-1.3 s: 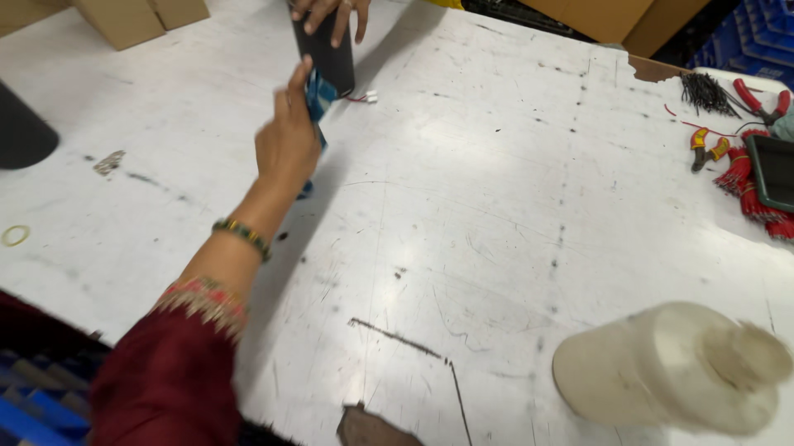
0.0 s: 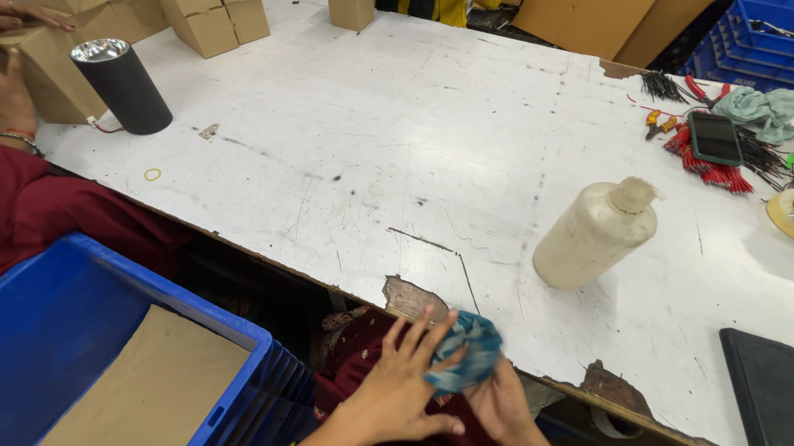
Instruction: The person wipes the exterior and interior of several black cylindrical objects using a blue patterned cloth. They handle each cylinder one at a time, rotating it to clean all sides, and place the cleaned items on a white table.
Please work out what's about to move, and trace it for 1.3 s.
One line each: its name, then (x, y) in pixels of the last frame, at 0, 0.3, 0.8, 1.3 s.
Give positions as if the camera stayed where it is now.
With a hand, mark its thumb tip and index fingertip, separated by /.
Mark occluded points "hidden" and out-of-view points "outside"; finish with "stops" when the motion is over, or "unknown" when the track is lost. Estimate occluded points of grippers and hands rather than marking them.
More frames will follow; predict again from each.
blue patterned cloth: (464, 351) (560, 318) (621, 191) (651, 188)
left hand: (466, 431)/(468, 352) (452, 428)/(455, 380) (410, 383)/(422, 378) (399, 367)/(413, 368)
right hand: (493, 347)/(468, 334) (580, 328)/(581, 300) (620, 194)/(629, 177) (633, 193)/(659, 192)

